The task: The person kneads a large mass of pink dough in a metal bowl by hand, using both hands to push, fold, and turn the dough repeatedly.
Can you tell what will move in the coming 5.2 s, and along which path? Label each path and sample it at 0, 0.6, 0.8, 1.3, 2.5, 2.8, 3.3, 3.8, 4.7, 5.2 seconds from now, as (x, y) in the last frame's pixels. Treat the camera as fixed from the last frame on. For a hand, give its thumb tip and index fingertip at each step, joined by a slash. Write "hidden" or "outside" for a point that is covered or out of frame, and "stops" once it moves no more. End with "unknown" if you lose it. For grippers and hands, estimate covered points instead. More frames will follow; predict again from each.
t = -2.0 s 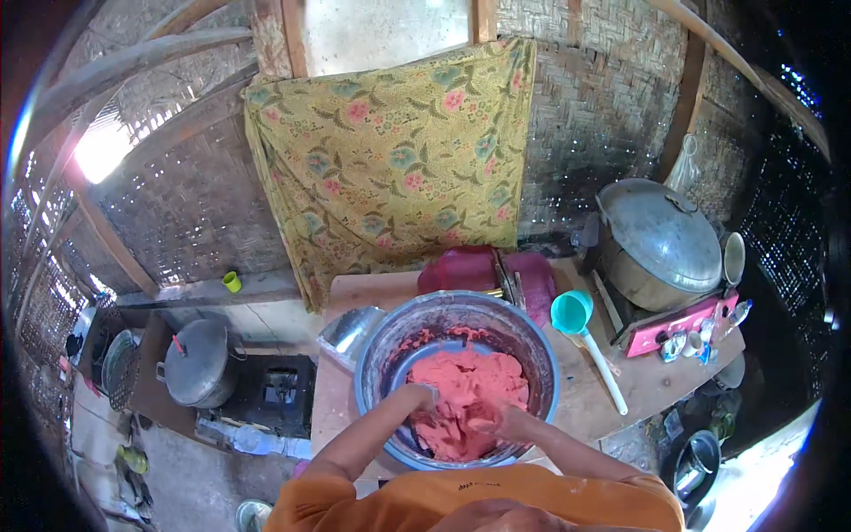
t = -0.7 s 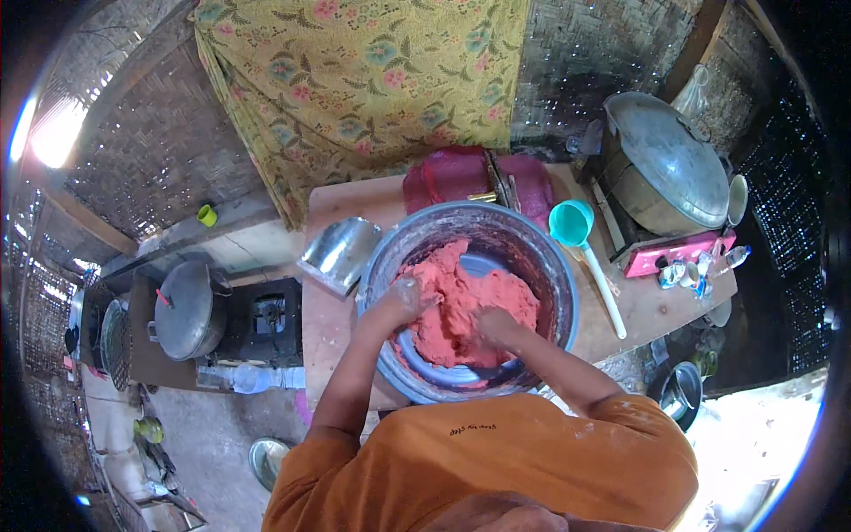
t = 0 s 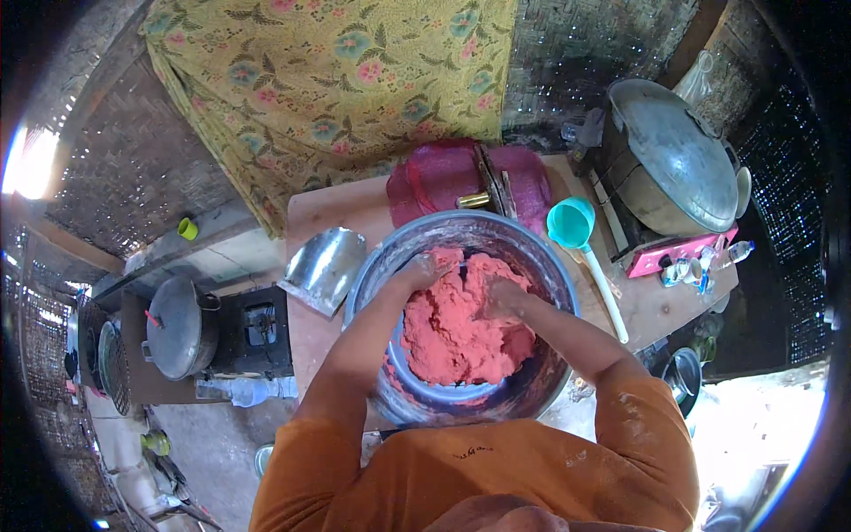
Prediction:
left hand: (455, 270)/(448, 260) (458, 276)/(449, 270) (451, 336)/(450, 320) (449, 323)/(444, 321) (448, 268)/(453, 254) (474, 251)/(470, 247) (438, 368)/(441, 341) (442, 309)/(443, 307) (452, 312)/(435, 291) (448, 309)/(437, 294)
right hand: (484, 318)/(491, 298) (467, 301)/(480, 298) (482, 371)/(493, 359) (475, 333)/(476, 328) (492, 284)/(502, 284) (491, 255)/(484, 257) (487, 378)/(480, 362) (465, 318)/(464, 310) (494, 275)/(496, 276) (497, 272)/(500, 273)

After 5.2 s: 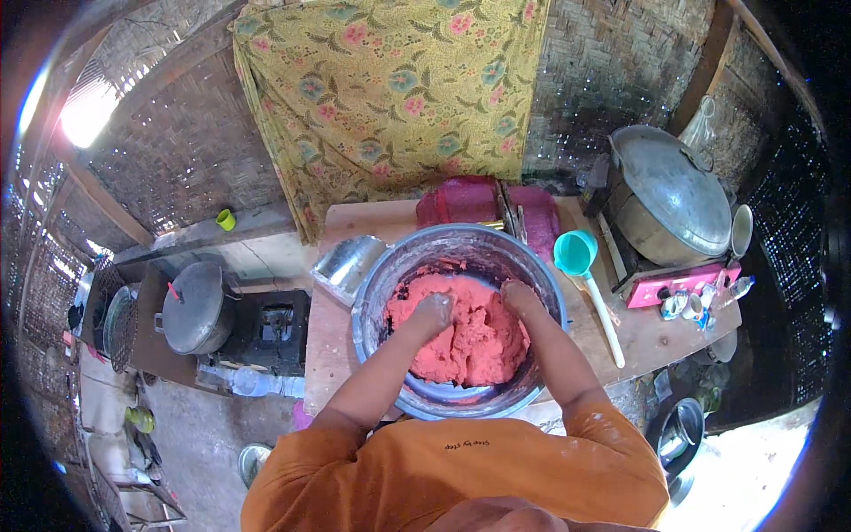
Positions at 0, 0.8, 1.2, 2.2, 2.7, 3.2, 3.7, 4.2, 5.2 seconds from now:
left hand: (456, 315)/(448, 302) (466, 284)/(447, 254) (482, 304)/(451, 266) (468, 282)/(437, 249) (461, 272)/(419, 230) (462, 306)/(435, 271) (446, 272)/(438, 260) (441, 263)/(445, 255) (417, 247)/(456, 254)
right hand: (504, 290)/(506, 293) (488, 272)/(479, 272) (507, 249)/(482, 243) (514, 247)/(465, 251) (501, 250)/(470, 263) (475, 271)/(458, 274) (481, 262)/(474, 259) (455, 308)/(468, 274) (484, 264)/(469, 262)

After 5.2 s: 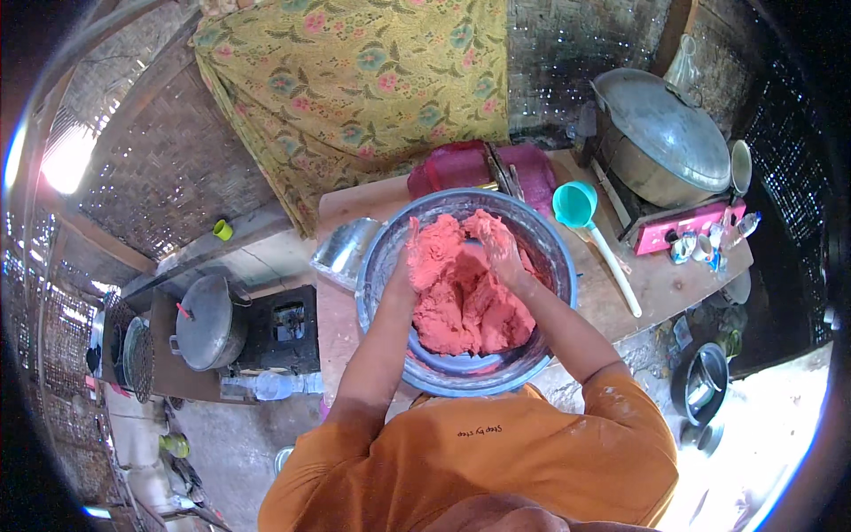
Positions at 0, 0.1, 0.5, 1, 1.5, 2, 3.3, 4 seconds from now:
right hand: (484, 226)/(468, 226) (482, 227)/(469, 228) (467, 245)/(461, 236) (453, 259)/(440, 256) (497, 233)/(474, 222) (472, 251)/(464, 242) (515, 209)/(494, 210) (527, 194)/(483, 205)

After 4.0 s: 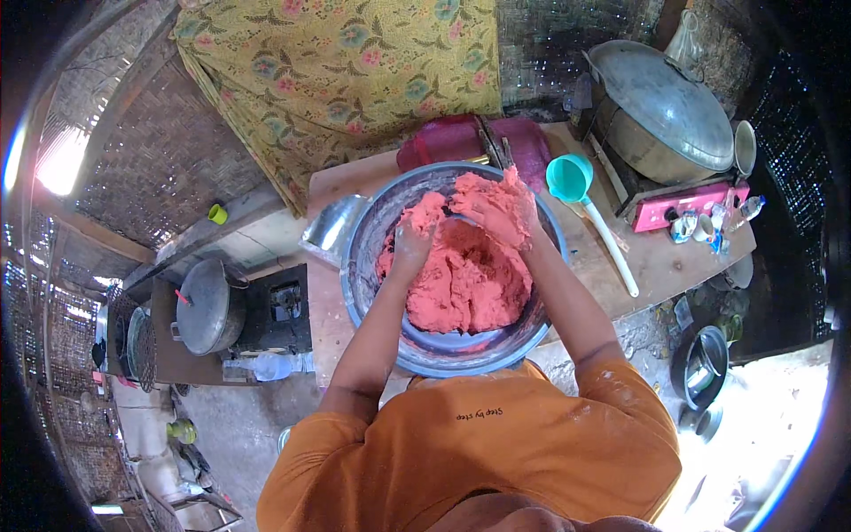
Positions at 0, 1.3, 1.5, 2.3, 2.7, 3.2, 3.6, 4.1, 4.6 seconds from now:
left hand: (435, 225)/(426, 206) (431, 227)/(429, 213) (439, 224)/(426, 210) (440, 225)/(432, 211) (444, 218)/(437, 209) (399, 176)/(406, 164) (403, 201)/(397, 179) (411, 184)/(412, 173) (419, 189)/(421, 178)
right hand: (521, 168)/(475, 178) (476, 206)/(469, 208) (468, 238)/(461, 236) (478, 263)/(474, 254) (480, 265)/(479, 262) (441, 268)/(433, 258) (425, 224)/(422, 219) (410, 331)/(413, 334) (483, 263)/(506, 238)

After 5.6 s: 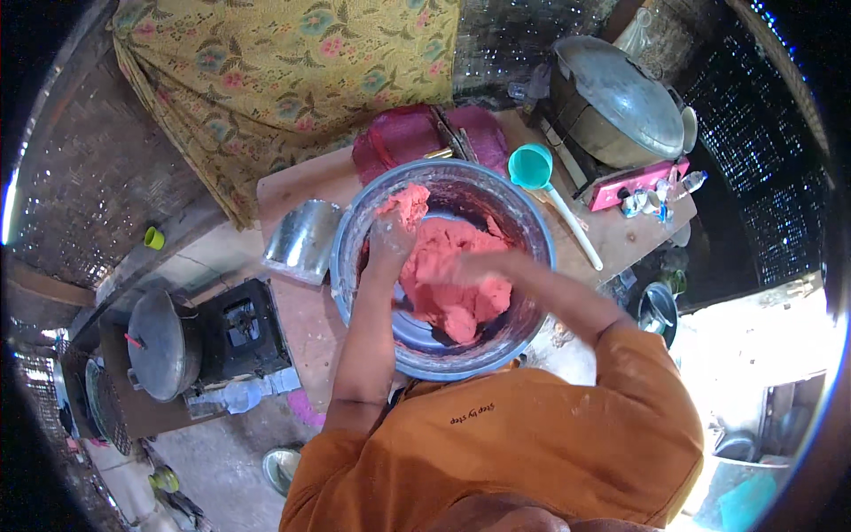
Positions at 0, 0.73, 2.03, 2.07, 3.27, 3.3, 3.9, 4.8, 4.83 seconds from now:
pink dough mass: (456, 275) (457, 278) (425, 258) (427, 259) (426, 267) stops
left hand: (412, 216)/(408, 201) (411, 226)/(408, 215) (394, 189)/(396, 182) (395, 190)/(398, 182) (412, 195)/(407, 185) (409, 193)/(404, 183) (410, 194)/(410, 180) stops
right hand: (438, 288)/(452, 279) (462, 241)/(472, 253) (456, 227)/(442, 241) (449, 245)/(444, 253) (415, 243)/(411, 227) (410, 257)/(409, 244) (425, 285)/(441, 264) (451, 265)/(455, 255) (447, 262)/(450, 252)

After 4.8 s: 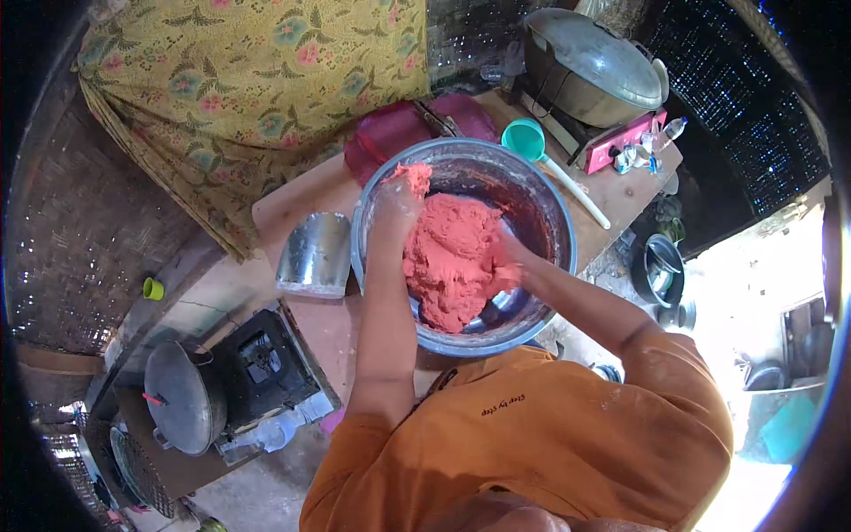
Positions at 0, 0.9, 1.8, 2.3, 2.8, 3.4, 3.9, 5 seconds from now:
large metal bowl: (464, 247) (459, 244) (459, 244) (470, 242) (482, 248) (467, 240) (462, 245) (462, 245)
left hand: (428, 182)/(425, 171) (424, 195)/(413, 184) (415, 184)/(410, 175) (425, 176)/(424, 167) (396, 201)/(392, 186) (403, 176)/(395, 163) (406, 206)/(398, 193) (410, 227)/(402, 220)
right hand: (471, 247)/(470, 237) (445, 230)/(455, 208) (414, 275)/(416, 263) (501, 237)/(486, 220) (481, 278)/(472, 266) (404, 233)/(409, 224) (477, 276)/(478, 268) (491, 306)/(494, 291)

